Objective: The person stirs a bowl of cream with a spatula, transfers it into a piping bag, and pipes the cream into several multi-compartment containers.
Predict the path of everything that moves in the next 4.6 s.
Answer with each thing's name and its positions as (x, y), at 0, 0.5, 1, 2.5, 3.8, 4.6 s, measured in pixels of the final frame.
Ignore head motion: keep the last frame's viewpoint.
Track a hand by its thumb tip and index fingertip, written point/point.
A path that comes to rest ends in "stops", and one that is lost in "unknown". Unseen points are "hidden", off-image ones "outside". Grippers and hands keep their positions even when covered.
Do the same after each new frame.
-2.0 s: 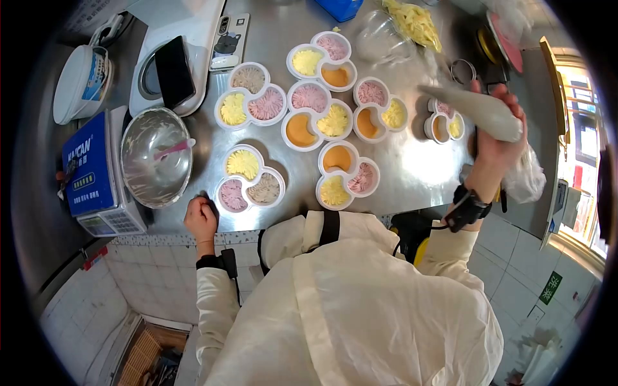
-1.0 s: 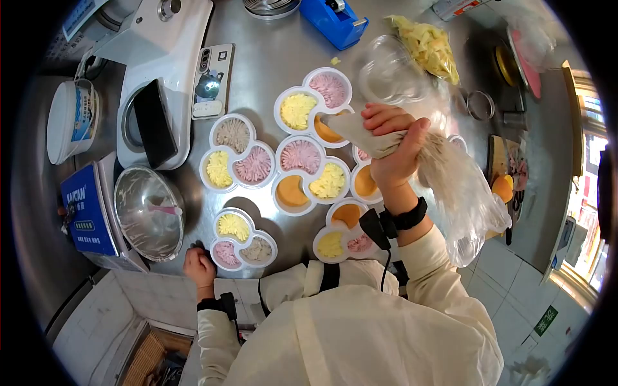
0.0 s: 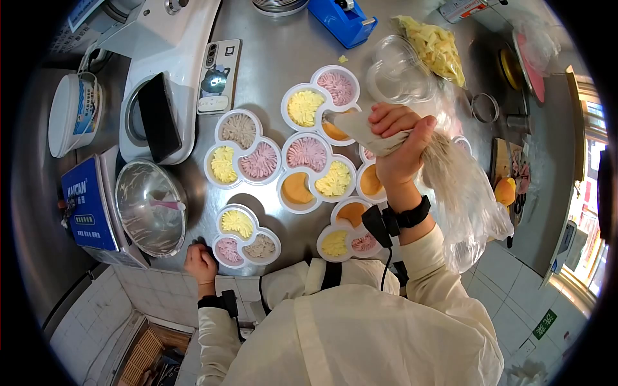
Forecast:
piping bag of grey-beige cream: (394, 141) (400, 149) (399, 145) (401, 141) (411, 122) (402, 126)
right hand: (435, 118)/(392, 133) (439, 128)/(393, 143) (432, 121)/(390, 142) (435, 111)/(395, 138) (445, 93)/(407, 119) (436, 98)/(397, 123)

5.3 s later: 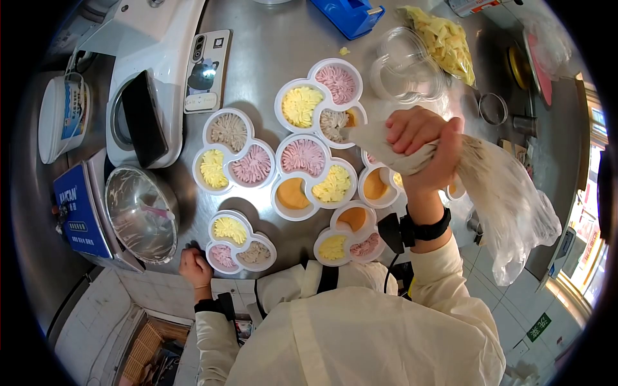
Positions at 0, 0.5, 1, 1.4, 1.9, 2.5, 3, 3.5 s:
piping bag of grey-beige cream: (417, 154) (412, 133) (418, 119) (399, 114) (427, 119) (397, 156) (395, 155) (451, 155)
right hand: (458, 123)/(414, 151) (442, 92)/(407, 127) (448, 73)/(414, 110) (416, 65)/(390, 109) (461, 69)/(424, 115) (428, 131)/(394, 154) (423, 125)/(394, 151) (504, 138)/(455, 163)

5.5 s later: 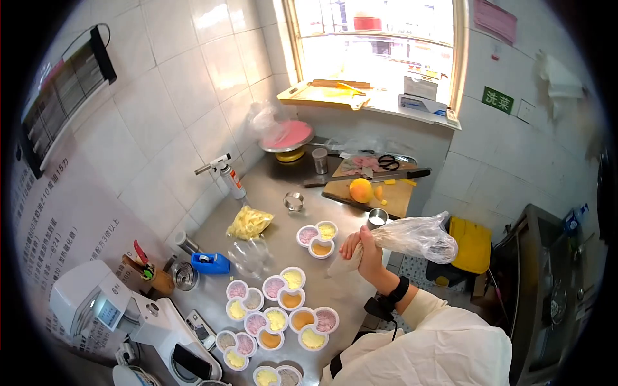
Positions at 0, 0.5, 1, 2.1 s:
piping bag of grey-beige cream: hidden hidden (473, 255) (376, 278)

